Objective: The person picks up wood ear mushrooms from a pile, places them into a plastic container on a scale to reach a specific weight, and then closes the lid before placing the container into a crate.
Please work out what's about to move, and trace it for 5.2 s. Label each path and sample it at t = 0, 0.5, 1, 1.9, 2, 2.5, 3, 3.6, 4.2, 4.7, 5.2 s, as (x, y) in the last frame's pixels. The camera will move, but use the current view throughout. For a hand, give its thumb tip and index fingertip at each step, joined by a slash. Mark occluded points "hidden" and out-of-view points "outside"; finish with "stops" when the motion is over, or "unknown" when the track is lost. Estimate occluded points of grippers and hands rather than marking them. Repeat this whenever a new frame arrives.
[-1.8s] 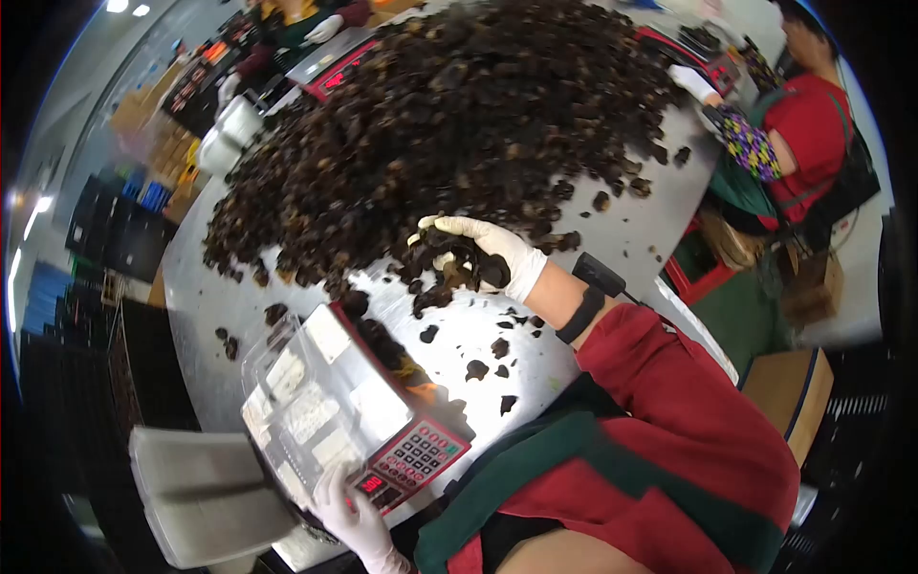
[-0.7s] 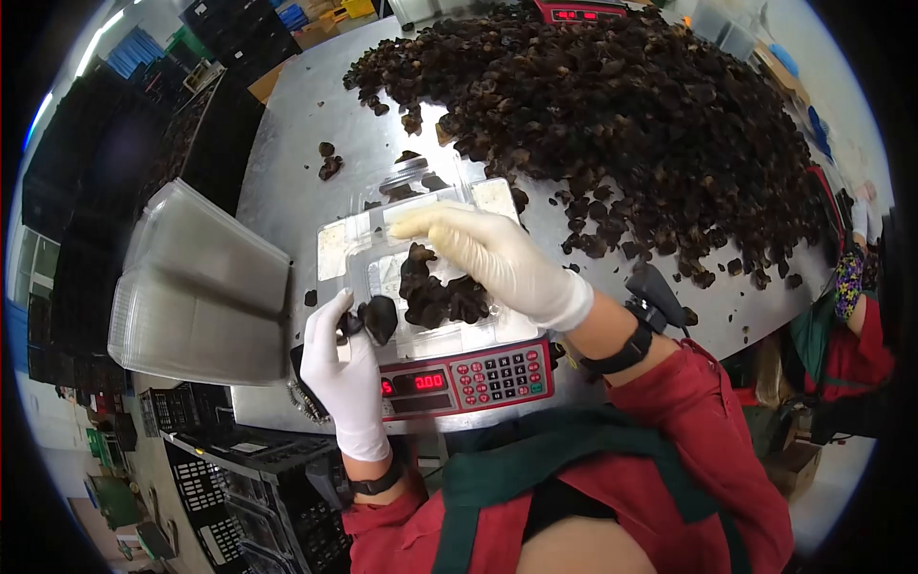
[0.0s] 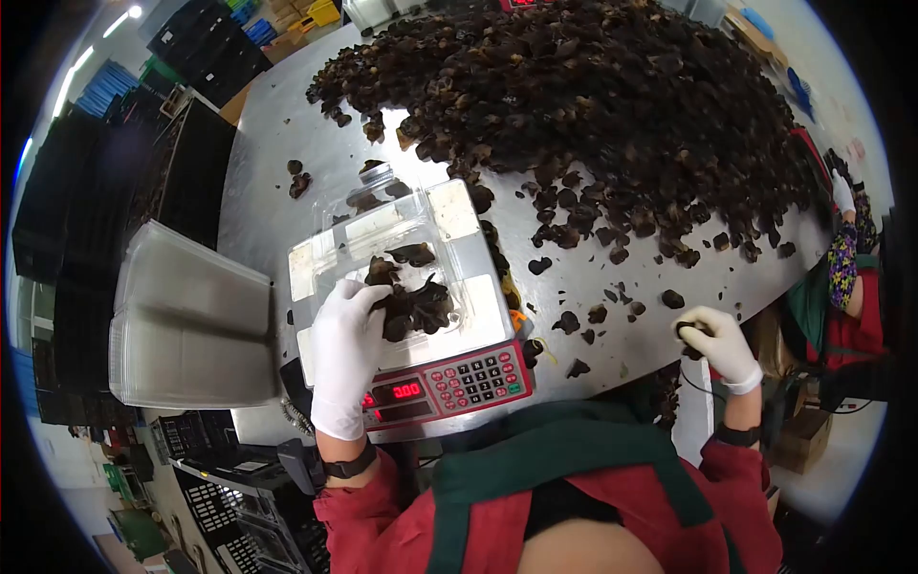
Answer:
dark wood ear mushroom piece: hidden hidden hidden (672, 246) (678, 247) (706, 245) (670, 205) (708, 272) hidden hidden hidden
left hand: (376, 316)/(380, 300) (348, 334)/(340, 330) (324, 329)/(324, 303) (430, 365)/(405, 335) (493, 390)/(499, 358) (588, 407)/(608, 402) (589, 394)/(608, 394) (589, 394)/(607, 395) (582, 394)/(606, 393) stops
right hand: (684, 332)/(678, 330) (725, 353)/(725, 350) (713, 343)/(714, 344) (665, 252)/(675, 225) (667, 249)/(673, 231) (698, 238)/(696, 225) (661, 212)/(663, 198) (717, 255)/(704, 251) (720, 372)/(719, 370) (682, 162)/(681, 150) (687, 186)/(687, 185)

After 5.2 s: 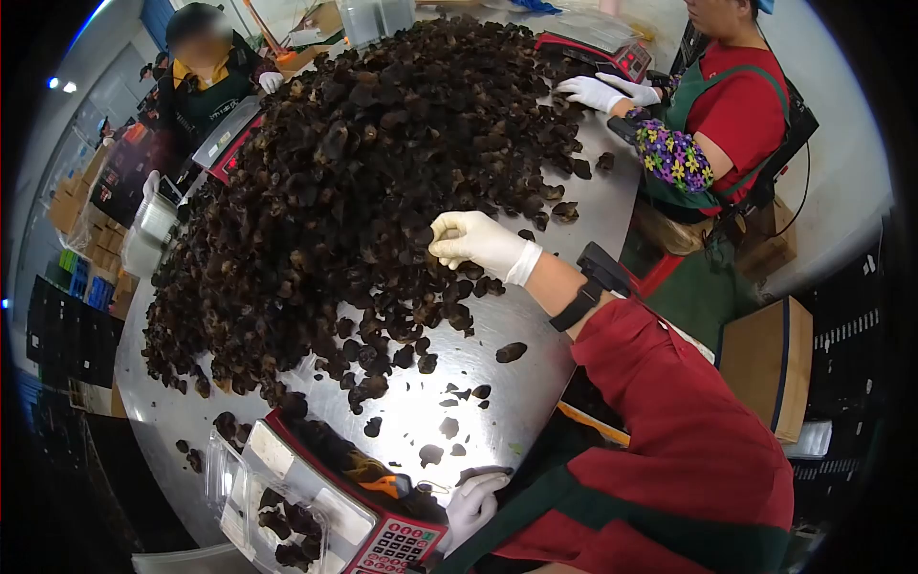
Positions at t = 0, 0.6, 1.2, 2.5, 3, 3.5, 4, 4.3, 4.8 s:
handful of wood ear mushrooms: hidden hidden hidden hidden hidden hidden (375, 230) (401, 299) (253, 477)
dark wood ear mushroom piece: (435, 244) (407, 338) (411, 477) hidden hidden hidden hidden hidden hidden
left hand: (488, 491)/(504, 479) (490, 489)/(504, 479) (440, 482)/(426, 459) (468, 454)/(457, 433) (501, 471)/(506, 450) (483, 492)/(489, 476) (467, 523)/(473, 500) (363, 570)/(360, 558) outside
right hand: (429, 249)/(430, 246) (418, 351)/(411, 343) (431, 478)/(418, 477) (491, 349)/(492, 343) (406, 265)/(397, 224) (321, 219)/(292, 150) (367, 247)/(361, 227) (364, 302)/(368, 307) (251, 514)/(250, 509)

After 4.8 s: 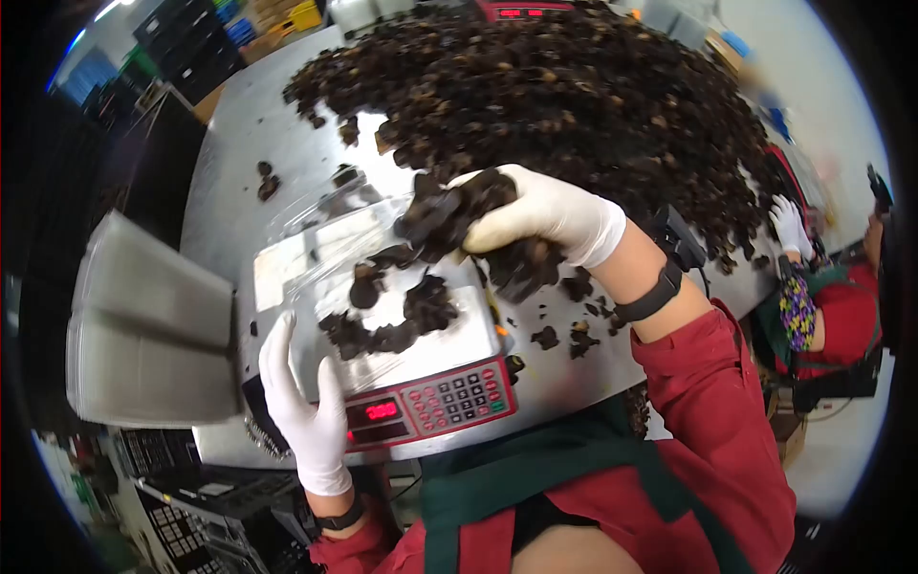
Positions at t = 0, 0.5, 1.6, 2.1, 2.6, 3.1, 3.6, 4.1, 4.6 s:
handful of wood ear mushrooms: (456, 215) (361, 308) (405, 292) stops
dark wood ear mushroom piece: hidden hidden hidden hidden (641, 219) (606, 283) (586, 318) (608, 299) (609, 299)
left hand: (320, 366)/(285, 320) (333, 351)/(309, 305) (348, 324)/(340, 283) (362, 314)/(340, 272) (368, 321)/(338, 279) (599, 301)/(612, 274) (593, 317)/(590, 312) (604, 317)/(608, 310) (616, 309)/(622, 300)
right hand: (460, 239)/(438, 238) (379, 331)/(327, 273) (614, 244)/(618, 196) (621, 214)/(623, 191) (640, 219)/(640, 202) (621, 280)/(621, 269) (608, 323)/(603, 311) (634, 300)/(627, 279) (645, 272)/(647, 262)

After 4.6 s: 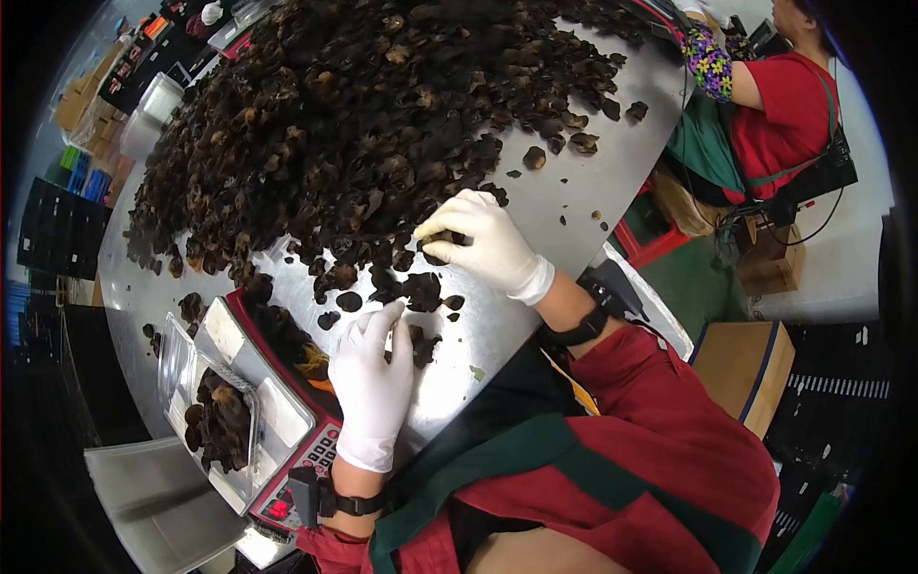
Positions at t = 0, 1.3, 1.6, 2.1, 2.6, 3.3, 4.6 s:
dark wood ear mushroom piece: hidden (484, 214) (461, 320) hidden hidden hidden hidden
left hand: (400, 322)/(400, 310) (474, 372)/(477, 362) (454, 346)/(443, 310) (464, 407)/(462, 368) (393, 456)/(389, 428) (222, 501)/(217, 479) (211, 512)/(201, 496)
right hand: (429, 249)/(424, 237) (464, 220)/(461, 212) (458, 331)/(459, 319) (569, 306)/(556, 297) (439, 207)/(445, 204) (485, 221)/(496, 218) (240, 251)/(224, 282)

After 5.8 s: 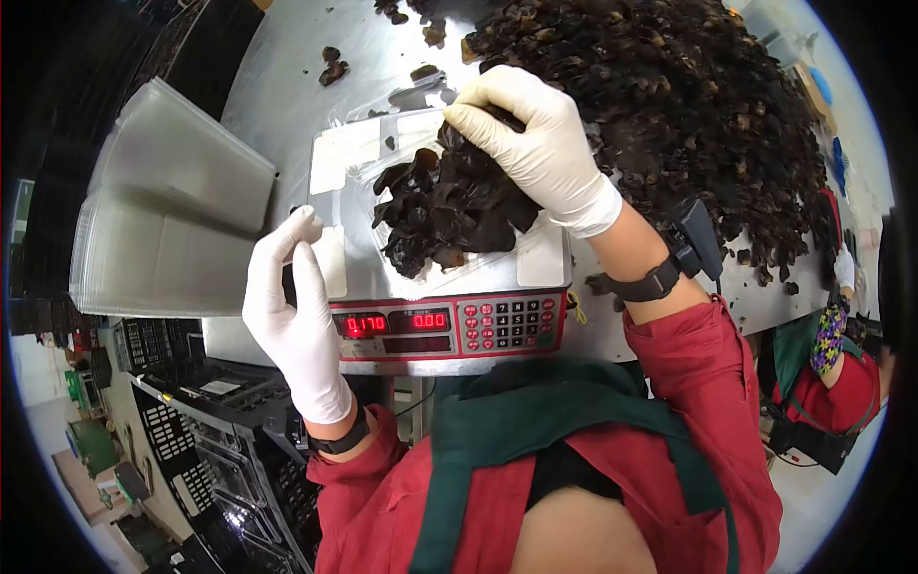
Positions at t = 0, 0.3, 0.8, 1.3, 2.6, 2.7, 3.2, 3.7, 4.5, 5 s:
clear plastic clamshell container: (445, 204) (445, 204) (445, 204) (445, 204) (457, 200) (454, 197) (448, 183) (495, 244) (403, 431) (269, 492)
handful of wood ear mushrooms: (480, 165) (474, 173) (485, 189) (485, 189) hidden hidden hidden hidden hidden hidden
few wood ear mushroom pieces: hidden hidden (517, 102) (665, 200) (615, 219) (634, 215) (583, 213) (617, 308) (538, 411) (608, 321)
left hand: (302, 247)/(303, 213) (283, 241)/(284, 209) (314, 223)/(321, 193) (270, 136)/(266, 118) (376, 284)/(395, 227) (401, 300)/(422, 255) (411, 273)/(363, 219) (441, 334)/(407, 280) (322, 535)/(273, 451) (248, 492)/(263, 478)
right hand: (451, 122)/(465, 113) (436, 131)/(451, 121) (469, 91)/(482, 113) (675, 170)/(666, 184) (578, 233)/(552, 218) (612, 189)/(595, 184) (550, 187)/(554, 209) (596, 269)/(598, 288) (505, 399)/(499, 381) (593, 288)/(570, 297)

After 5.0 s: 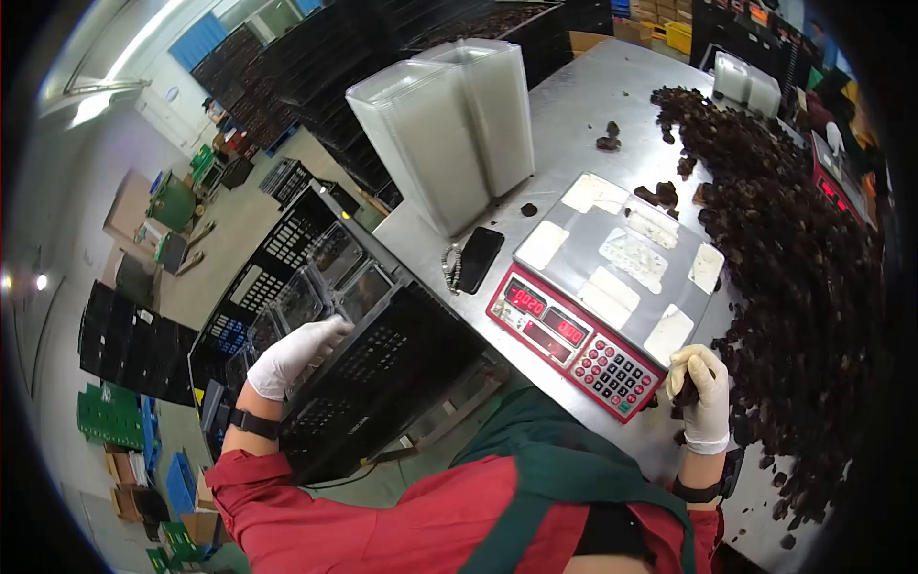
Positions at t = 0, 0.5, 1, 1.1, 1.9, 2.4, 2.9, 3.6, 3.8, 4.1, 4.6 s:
clear plastic clamshell container: hidden hidden hidden (449, 27) (610, 255) (610, 255) (610, 255) (610, 255) (610, 255) (609, 252) (628, 280)
few wood ear mushroom pieces: (687, 390) (739, 464) (715, 497) (711, 502) (731, 462) hidden hidden hidden hidden hidden hidden
left hand: (333, 316)/(347, 324) (411, 86)/(402, 90) unknown
right hand: (694, 356)/(674, 362) (756, 441)/(742, 436) unknown

